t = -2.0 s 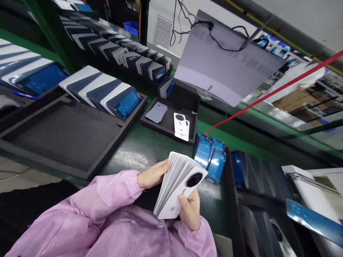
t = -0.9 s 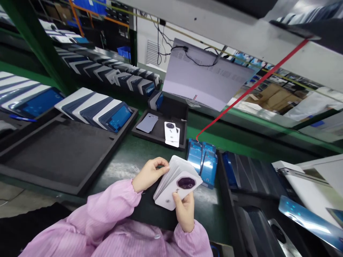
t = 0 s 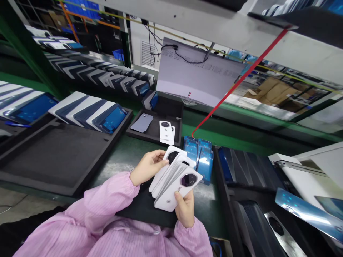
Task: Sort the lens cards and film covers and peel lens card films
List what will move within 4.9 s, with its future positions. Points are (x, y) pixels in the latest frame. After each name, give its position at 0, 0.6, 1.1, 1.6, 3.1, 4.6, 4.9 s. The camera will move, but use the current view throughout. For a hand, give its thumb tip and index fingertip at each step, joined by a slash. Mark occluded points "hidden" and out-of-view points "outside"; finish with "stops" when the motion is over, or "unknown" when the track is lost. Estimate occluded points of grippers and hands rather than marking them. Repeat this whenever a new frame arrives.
stack of white phone back covers with blue film: (177, 183) (181, 186) (164, 176) (161, 171) (163, 167) (158, 150) (158, 147)
single white phone back cover: (168, 158) (166, 130) stops
left hand: (170, 161)/(170, 157) (167, 130)/(163, 121) (165, 163)/(171, 167) (160, 173)/(169, 167) (160, 170)/(164, 160) (141, 154)/(151, 151) (141, 153)/(147, 149)
right hand: (177, 191)/(183, 179) (182, 191)/(186, 180) (169, 176)/(171, 166) (172, 166)/(173, 161) (171, 167)/(173, 160) (177, 138)/(181, 133) (178, 129)/(183, 125)

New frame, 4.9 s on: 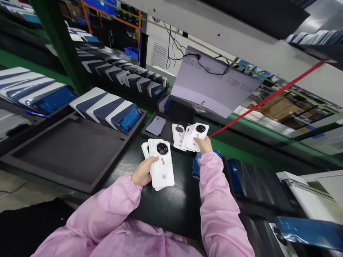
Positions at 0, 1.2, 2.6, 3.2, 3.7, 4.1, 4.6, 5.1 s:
stack of white phone back covers with blue film: (174, 153) (177, 175) (190, 191) (186, 181) (190, 183) (189, 184) (190, 186) (192, 189)
left hand: (160, 158)/(166, 155) (170, 175)/(175, 169) (188, 208)/(194, 188) (189, 180)/(196, 181) (189, 177)/(200, 183) (189, 180)/(196, 183) (193, 193)/(198, 189) (194, 197)/(199, 193)
right hand: (193, 137)/(198, 134) (187, 173)/(189, 164) (180, 188)/(205, 168) (192, 170)/(190, 163) (195, 169)/(192, 165) (194, 169)/(192, 164) (194, 169)/(191, 164) (197, 169)/(195, 166)

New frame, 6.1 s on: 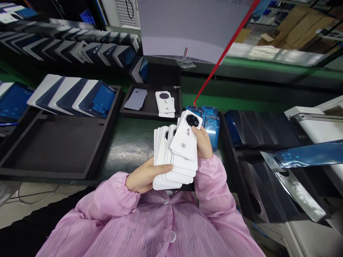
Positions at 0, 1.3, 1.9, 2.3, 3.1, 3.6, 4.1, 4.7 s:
stack of white phone back covers with blue film: (177, 151) (172, 149) (174, 151) (171, 147) (169, 157) (157, 151) (165, 156) (164, 140)
left hand: (176, 167)/(181, 156) (169, 150)/(171, 140) (164, 153)/(170, 147) (166, 156)/(167, 153) (166, 157)/(170, 144) (159, 144)/(159, 138) (162, 150)/(173, 159) (157, 151)/(161, 139)
right hand: (192, 126)/(192, 124) (175, 135)/(175, 127) (197, 136)/(183, 123) (172, 161)/(177, 133) (164, 164)/(162, 152) (169, 138)/(179, 122) (171, 144)/(173, 133) (179, 138)/(178, 134)

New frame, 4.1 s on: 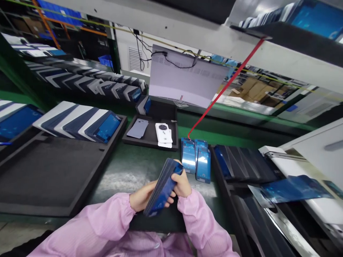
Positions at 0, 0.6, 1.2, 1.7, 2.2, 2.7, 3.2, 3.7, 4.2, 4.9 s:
stack of white phone back covers with blue film: (163, 188) (163, 171) (162, 169) (164, 168) (158, 170) (157, 169) (157, 171) (159, 169) (160, 167) (158, 170)
left hand: (161, 181)/(171, 191) (156, 182)/(159, 169) (156, 181)/(159, 172) (156, 179)/(157, 169) (155, 178)/(156, 169) (153, 176)/(153, 168) (152, 174)/(154, 168) (149, 171)/(153, 167) (146, 166)/(149, 162) (144, 165)/(151, 164)
right hand: (170, 175)/(171, 164) (177, 169)/(175, 165) (173, 171)/(171, 166) (180, 169)/(179, 165) (172, 174)/(170, 168) (171, 173)/(169, 165) (170, 173)/(169, 165) (174, 171)/(172, 161) (175, 171)/(175, 161) (169, 172)/(170, 161)

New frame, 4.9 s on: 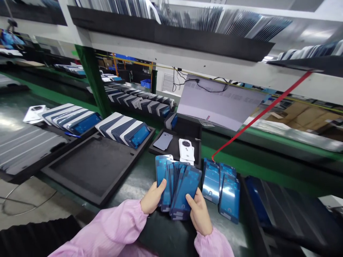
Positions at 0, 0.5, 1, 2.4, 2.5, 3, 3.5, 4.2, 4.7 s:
stack of white phone back covers with blue film: (177, 187) (188, 183) (184, 202) (180, 204) (181, 204) (180, 202) (179, 199) stops
left hand: (165, 179)/(170, 179) (184, 216)/(183, 173) (187, 224)/(177, 188) (184, 195)/(180, 186) (183, 196)/(180, 186) (183, 195)/(178, 185) (181, 190)/(177, 183) stops
right hand: (189, 193)/(190, 182) (185, 196)/(190, 185) (174, 208)/(178, 204) (192, 192)/(196, 183) (193, 191)/(195, 187) (192, 192)/(190, 192) (186, 201)/(190, 194) (186, 202)/(192, 194) (187, 194)/(195, 180)

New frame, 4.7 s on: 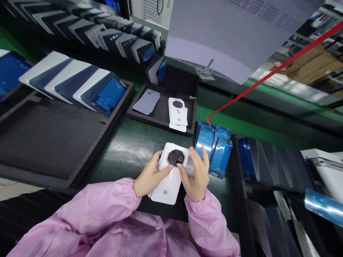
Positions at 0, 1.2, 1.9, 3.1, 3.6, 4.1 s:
right hand: (180, 166)/(191, 154) (185, 161)/(188, 159) (176, 179)/(175, 183) (175, 185)/(176, 189) (176, 182)/(174, 185) (183, 164)/(193, 150)

